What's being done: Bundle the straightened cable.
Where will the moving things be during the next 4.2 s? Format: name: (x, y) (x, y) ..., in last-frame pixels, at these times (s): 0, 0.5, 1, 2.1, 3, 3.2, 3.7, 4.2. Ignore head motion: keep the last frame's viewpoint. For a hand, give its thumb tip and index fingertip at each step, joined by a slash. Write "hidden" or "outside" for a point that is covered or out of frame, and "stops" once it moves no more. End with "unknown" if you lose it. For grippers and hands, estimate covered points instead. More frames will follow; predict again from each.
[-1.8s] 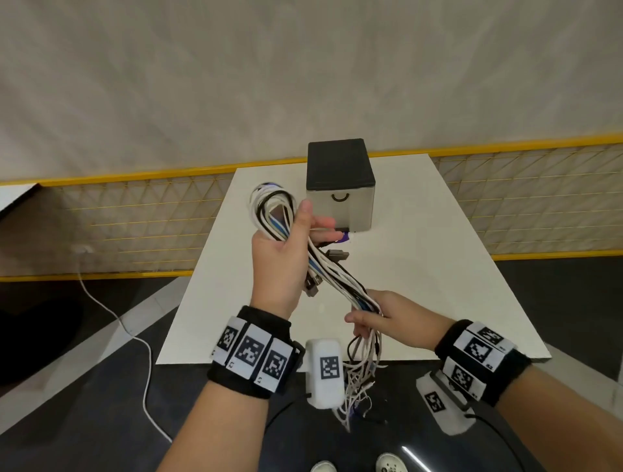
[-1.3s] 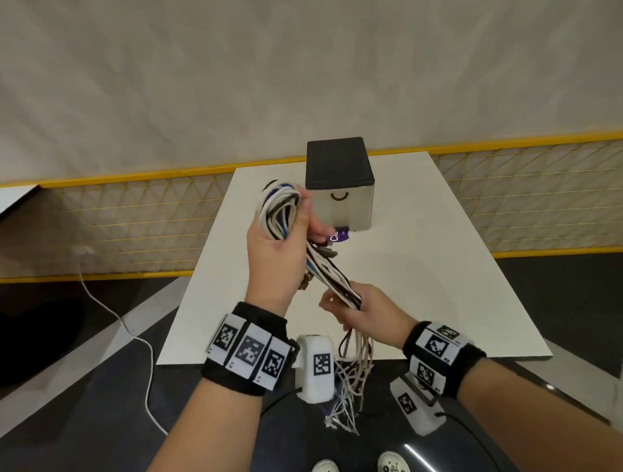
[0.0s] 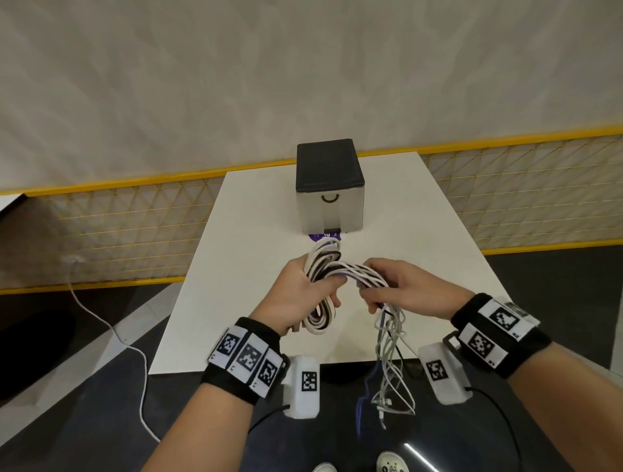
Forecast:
bundle of white, black and blue cables: (331, 272) (317, 248) (318, 257) (327, 250) (292, 244) (303, 253) (295, 287) (329, 291)
left hand: (341, 275)/(339, 277) (331, 239)/(321, 248) (347, 243)/(331, 251) (351, 248)/(331, 231) (307, 219)/(295, 215) (318, 222)/(313, 224) (321, 283)/(307, 279) (344, 293)/(334, 269)
right hand: (361, 296)/(358, 291) (344, 257)/(341, 263) (331, 278)/(323, 280) (355, 241)/(339, 231) (323, 329)/(321, 314) (310, 325)/(318, 326) (352, 289)/(343, 281) (340, 279)/(330, 247)

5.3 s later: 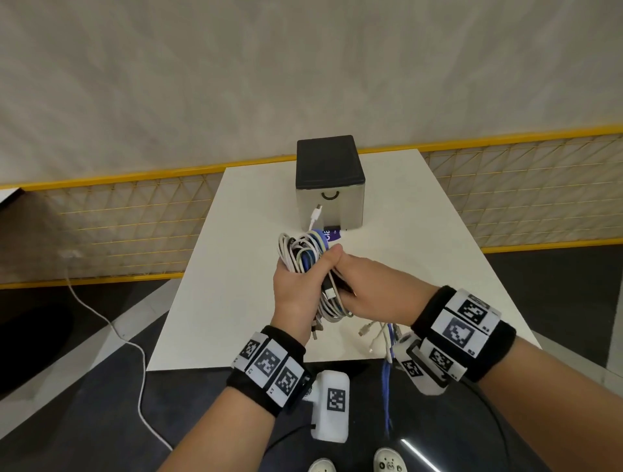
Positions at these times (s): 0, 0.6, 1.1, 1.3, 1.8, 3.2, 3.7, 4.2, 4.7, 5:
bundle of white, black and blue cables: (316, 272) (283, 250) (281, 256) (300, 280) (326, 288) (309, 276) (304, 273) (308, 263) (304, 267) (318, 271)
left hand: (335, 249)/(318, 247) (301, 235)/(280, 227) (301, 257)/(296, 250) (316, 285)/(311, 270) (352, 289)/(322, 262) (333, 260)/(302, 239) (313, 258)/(305, 246) (325, 256)/(306, 231) (325, 259)/(305, 234) (341, 273)/(319, 224)
right hand: (333, 284)/(326, 277) (339, 323)/(338, 279) (332, 306)/(335, 307) (355, 283)/(339, 283) (330, 269)/(329, 263) (329, 278)/(310, 261) (338, 312)/(320, 265) (341, 291)/(339, 296) (330, 272)/(326, 273) (343, 282)/(349, 267)

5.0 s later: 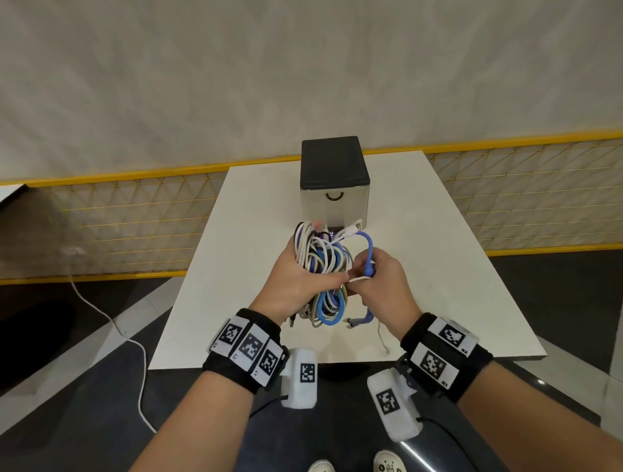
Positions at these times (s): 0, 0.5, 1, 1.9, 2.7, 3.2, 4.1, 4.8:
bundle of white, black and blue cables: (323, 272) (316, 270) (317, 276) (310, 268) (309, 273) (318, 274) (307, 264) (305, 274)
left hand: (347, 275)/(324, 225) (333, 273)/(326, 238) (340, 276)/(317, 234) (321, 249)/(310, 242) (328, 269)/(308, 237) (334, 271)/(316, 235) (325, 253)/(303, 226) (322, 268)/(305, 246)
right hand: (348, 284)/(355, 269) (345, 270)/(339, 275) (338, 279)/(330, 274) (354, 305)/(343, 280) (340, 265)/(335, 262) (345, 250)/(335, 249) (360, 255)/(344, 246) (365, 252)/(349, 246)

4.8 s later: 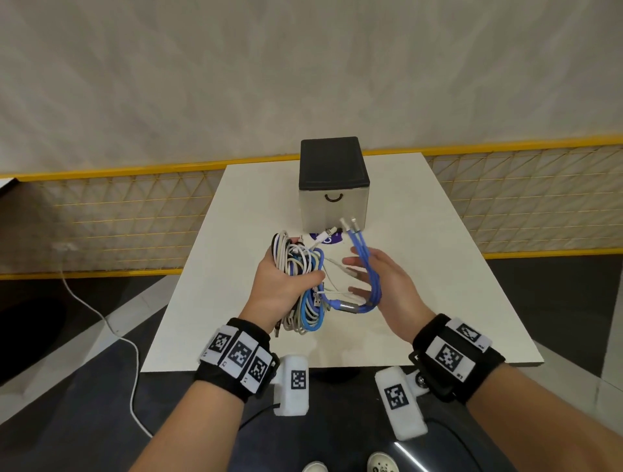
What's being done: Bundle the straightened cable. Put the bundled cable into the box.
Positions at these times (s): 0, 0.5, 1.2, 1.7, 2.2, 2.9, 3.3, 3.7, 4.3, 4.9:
bundle of white, black and blue cables: (304, 278) (316, 268) (335, 248) (318, 235) (283, 198) (318, 150) (340, 201) (342, 217) (335, 215) (335, 219)
translucent box drawer with black handle: (334, 199) (334, 199) (334, 199) (334, 199) (332, 197) (334, 234) (338, 238) (338, 238) (338, 238) (341, 243)
left hand: (321, 272)/(304, 250) (341, 253)/(311, 238) (349, 231)/(343, 230) (322, 219)/(316, 213) (286, 183)/(282, 178) (324, 138)/(319, 136) (357, 197)/(339, 179) (342, 233)/(337, 216) (356, 237)/(337, 228) (350, 245)/(347, 232)
right hand: (365, 257)/(349, 250) (337, 258)/(323, 263) (347, 243)/(336, 245) (377, 234)/(367, 230) (333, 211)/(332, 195) (338, 248)/(338, 244) (348, 197)/(357, 185) (343, 210)/(346, 213) (348, 248)/(349, 238) (365, 246)/(345, 225)

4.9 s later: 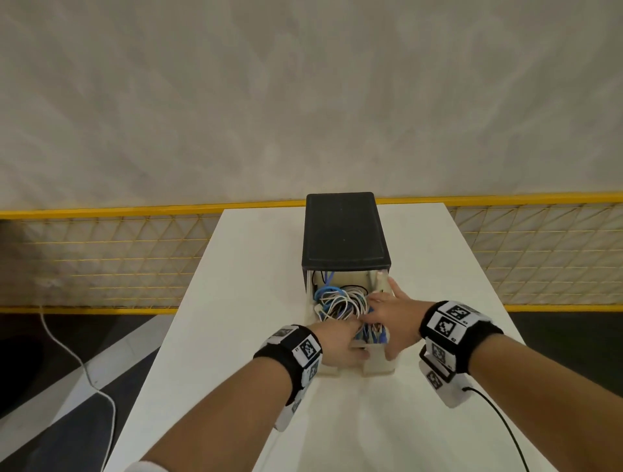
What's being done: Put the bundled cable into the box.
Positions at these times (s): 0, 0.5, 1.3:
bundle of white, black and blue cables: (346, 308) (347, 295) (344, 279)
translucent box drawer with black handle: (354, 347) (355, 328) (345, 294)
left hand: (366, 355)/(361, 327) (361, 328)/(348, 312) (325, 289)/(315, 242)
right hand: (386, 360)/(359, 319) (379, 336)/(367, 280) (361, 293)/(355, 251)

